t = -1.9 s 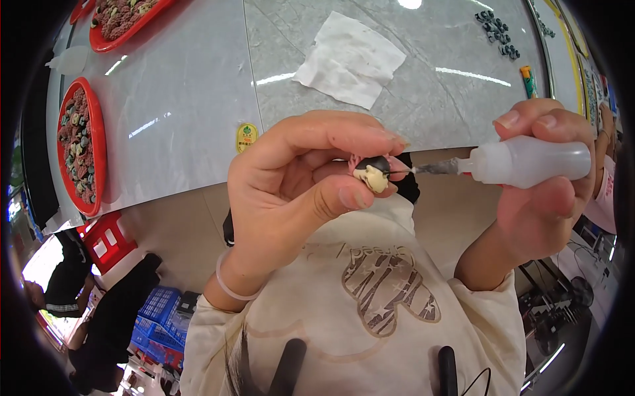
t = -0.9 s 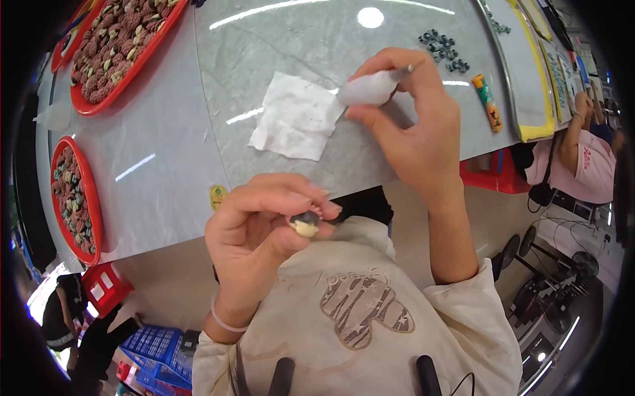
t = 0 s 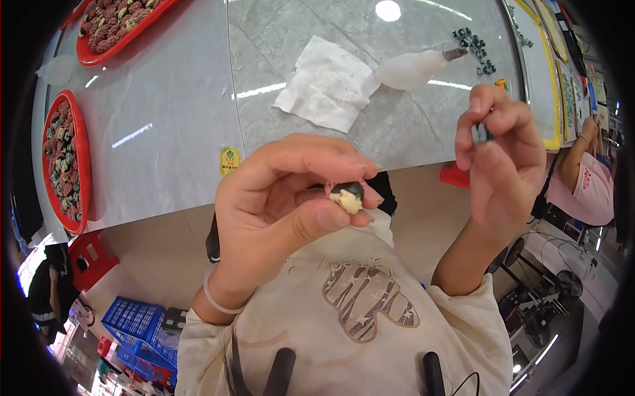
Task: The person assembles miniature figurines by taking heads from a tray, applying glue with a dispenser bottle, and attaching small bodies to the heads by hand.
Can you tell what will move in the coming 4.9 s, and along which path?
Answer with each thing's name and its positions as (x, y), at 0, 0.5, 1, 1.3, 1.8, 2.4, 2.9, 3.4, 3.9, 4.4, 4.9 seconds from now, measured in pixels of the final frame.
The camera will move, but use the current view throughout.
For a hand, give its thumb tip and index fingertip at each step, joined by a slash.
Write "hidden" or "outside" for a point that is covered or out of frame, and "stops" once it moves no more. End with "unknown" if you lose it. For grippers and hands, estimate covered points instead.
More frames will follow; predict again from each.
translucent glue bottle with needle tip: (412, 69) (412, 69) (412, 69) (412, 69) (412, 69) (412, 69) (412, 69) (412, 69) (407, 78) (514, 143) (503, 162)
pink-haired figurine head: (346, 196) (362, 215) (370, 220) (365, 217) (361, 219) (350, 187) hidden hidden hidden hidden hidden
small blue-gray figurine body: (480, 134) (401, 214) (407, 221) (400, 221) (404, 226) (365, 183) hidden hidden hidden hidden hidden
pink-haired figurine head: hidden hidden hidden hidden hidden hidden hidden hidden (177, 81) (327, 140) (344, 165)
left hand: (355, 213)/(338, 163) (367, 248)/(345, 176) (363, 260)/(344, 191) (359, 256)/(338, 187) (358, 248)/(340, 189) (356, 226)/(336, 176) (52, 138)/(49, 126) outside (184, 102)/(174, 52) (326, 152)/(324, 110) (350, 187)/(336, 126)
right hand: (486, 150)/(490, 116) (404, 242)/(426, 202) (409, 254)/(432, 212) (389, 254)/(423, 216) (414, 240)/(433, 200) (362, 205)/(388, 197) (407, 178)/(401, 151) (425, 156)/(419, 145) (394, 90)/(398, 59) (527, 204)/(517, 106) (529, 208)/(509, 115)

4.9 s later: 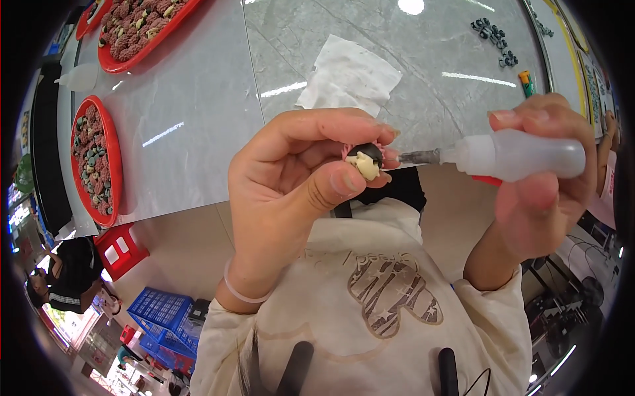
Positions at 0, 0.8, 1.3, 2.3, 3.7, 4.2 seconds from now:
translucent glue bottle with needle tip: (518, 156) (445, 63) (412, 61) stops
pink-haired figurine head: (364, 160) (346, 153) (340, 156) (386, 187) hidden hidden
small blue-gray figurine body: hidden hidden (480, 29) (414, 191) hidden hidden
left hand: (368, 181)/(358, 123) (337, 167)/(341, 126) (332, 165)/(329, 130) (386, 215)/(367, 146) outside outside
right hand: (549, 207)/(530, 108) (448, 87)/(472, 48) (494, 42)/(493, 27) (415, 201)/(444, 184) (467, 133)/(462, 115) (471, 81)/(468, 54)

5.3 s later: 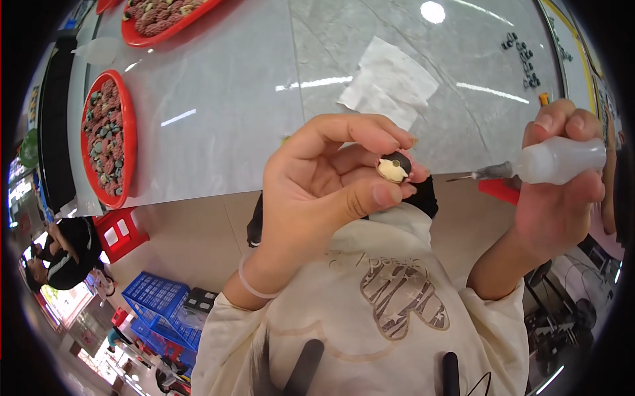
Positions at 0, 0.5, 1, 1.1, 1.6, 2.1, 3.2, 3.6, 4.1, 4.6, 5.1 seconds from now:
translucent glue bottle with needle tip: (556, 160) (536, 177) (547, 177) (558, 155) (460, 75) stops
pink-haired figurine head: (394, 167) (409, 180) (408, 179) (411, 176) (399, 177) (402, 176) (420, 203) (411, 180) hidden hidden hidden
small blue-gray figurine body: hidden hidden hidden hidden hidden (517, 91) (441, 206) (428, 191) hidden hidden hidden
left hand: (402, 188)/(385, 135) (419, 192)/(401, 145) (420, 202)/(398, 148) (425, 195)/(403, 147) (400, 193)/(395, 154) (403, 193)/(402, 149) (419, 238)/(402, 178) (430, 218)/(423, 156) (101, 135)/(99, 122) (161, 9)/(152, 13) (138, 16)/(129, 15)
right hand: (598, 190)/(559, 112) (578, 241)/(559, 129) (564, 253)/(568, 142) (584, 204)/(569, 126) (499, 80)/(504, 53) (524, 98)/(522, 73) (450, 203)/(471, 200) (430, 209)/(437, 192) (501, 168)/(498, 139) (522, 159)/(526, 145) (496, 93)/(500, 59)

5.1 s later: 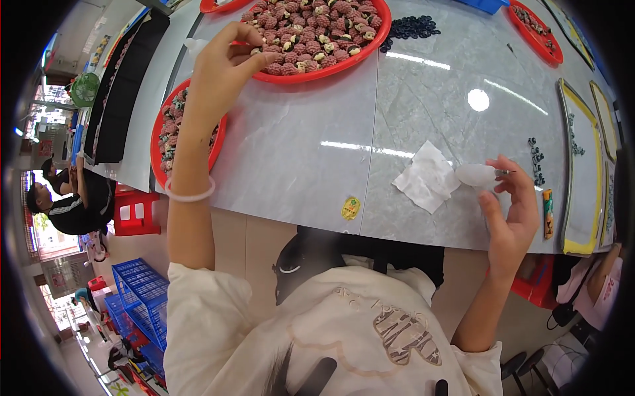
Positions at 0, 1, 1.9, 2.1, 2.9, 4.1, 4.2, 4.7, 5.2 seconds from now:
translucent glue bottle with needle tip: (476, 174) (496, 230) (521, 223) (493, 168) (486, 171) stops
pink-haired figurine head: (257, 50) (410, 226) (419, 229) (419, 231) (412, 232) (429, 247) (429, 248) (404, 225) hidden
small blue-gray figurine body: hidden hidden hidden hidden (542, 149) (440, 253) (440, 254) (413, 236) hidden
left hand: (269, 52)/(260, 46) (405, 233)/(411, 207) (413, 230)/(418, 212) (419, 233)/(413, 219) (414, 235)/(410, 220) (426, 257)/(423, 230) (424, 264)/(420, 235) (410, 263)/(415, 213) (195, 129)/(194, 120)
right hand: (496, 187)/(503, 163) (517, 250)/(514, 199) (525, 254)/(538, 208) (486, 181)/(507, 164) (540, 153)/(544, 145) (435, 261)/(455, 254) (434, 260)/(455, 253) (423, 267)/(433, 246) (498, 239)/(491, 219)

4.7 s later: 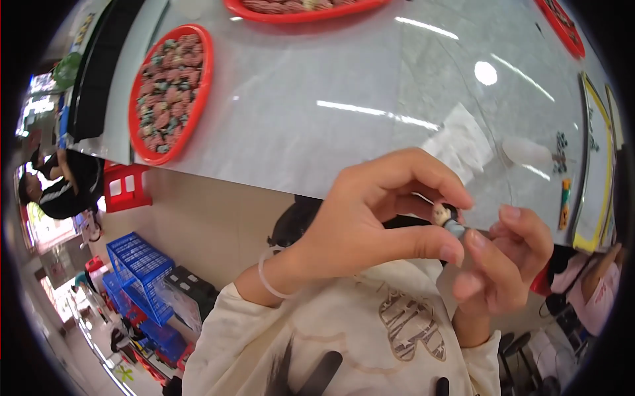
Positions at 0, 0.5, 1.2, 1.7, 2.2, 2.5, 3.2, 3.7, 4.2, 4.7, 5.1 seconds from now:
translucent glue bottle with needle tip: (526, 152) (526, 152) (526, 152) (510, 151) (494, 130) (539, 185) (552, 238) (550, 265) (571, 198) (516, 161) (516, 161)
pink-haired figurine head: hidden hidden hidden hidden (454, 238) (457, 229) (470, 220) (471, 220) (465, 217) (458, 208) (453, 210)
left hand: (450, 266)/(458, 197) (160, 89)/(160, 78) outside (393, 138)/(418, 110) (452, 248)/(464, 230) (460, 239)/(458, 213) (477, 230)/(472, 192) (478, 228)/(470, 195) (460, 221)/(468, 196) (462, 213)/(452, 185) (458, 221)/(451, 190)
right hand: (465, 270)/(477, 243) (541, 237)/(529, 208) (553, 214)/(554, 205) (510, 174)/(519, 153) (508, 155)/(515, 129) (556, 178)/(536, 155) (571, 260)/(560, 205) (520, 317)/(561, 251) (563, 214)/(575, 193) (563, 159)/(572, 140) (572, 145)/(578, 136)

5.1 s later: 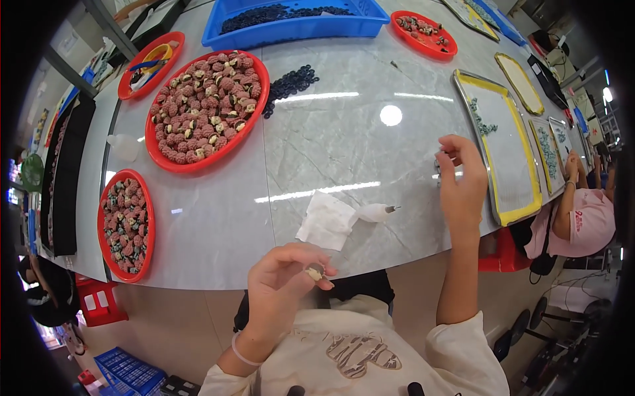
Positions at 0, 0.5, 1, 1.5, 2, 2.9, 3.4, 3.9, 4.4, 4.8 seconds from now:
translucent glue bottle with needle tip: (373, 212) (373, 212) (373, 212) (373, 212) (373, 212) (373, 212) (408, 229) (426, 241) (414, 249) (411, 276)
pink-haired figurine head: (314, 271) (339, 279) (354, 293) (352, 292) hidden hidden hidden hidden hidden hidden
small blue-gray figurine body: (443, 151) (428, 267) (373, 292) (363, 292) hidden hidden hidden hidden hidden hidden
pink-haired figurine head: hidden hidden hidden hidden hidden hidden (293, 243) (328, 256) (332, 269) (330, 271)
left hand: (313, 277)/(314, 258) (340, 286)/(338, 262) (356, 307)/(343, 272) (355, 306)/(342, 286) (136, 220)/(127, 205) (201, 122)/(196, 122) (302, 249)/(298, 232) (326, 261)/(326, 240) (330, 279)/(332, 250) (325, 278)/(331, 252)
right hand: (447, 158)/(448, 147) (423, 277)/(424, 259) (374, 301)/(385, 282) (360, 298)/(375, 289) (390, 315)/(385, 266) (388, 216)/(392, 196) (411, 247)/(422, 208) (449, 254)/(432, 215) (438, 258)/(423, 216) (427, 312)/(435, 242)

